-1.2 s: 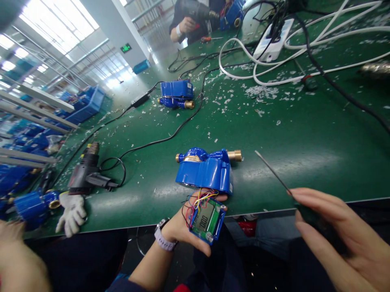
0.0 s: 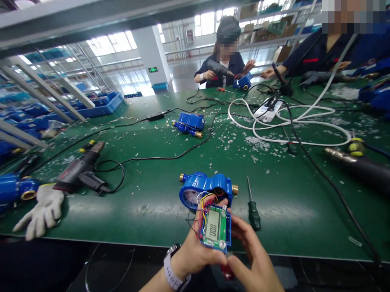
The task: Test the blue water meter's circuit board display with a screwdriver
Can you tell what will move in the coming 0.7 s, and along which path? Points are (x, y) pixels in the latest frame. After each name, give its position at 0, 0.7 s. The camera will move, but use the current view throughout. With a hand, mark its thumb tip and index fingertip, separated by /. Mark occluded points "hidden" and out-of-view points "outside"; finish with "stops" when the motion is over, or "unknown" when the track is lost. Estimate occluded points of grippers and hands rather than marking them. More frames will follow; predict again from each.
blue water meter with wired display board: (209, 203) (211, 175)
left hand: (222, 264)/(215, 198) (198, 185)/(200, 172)
right hand: (227, 249)/(229, 218) (236, 187)/(240, 166)

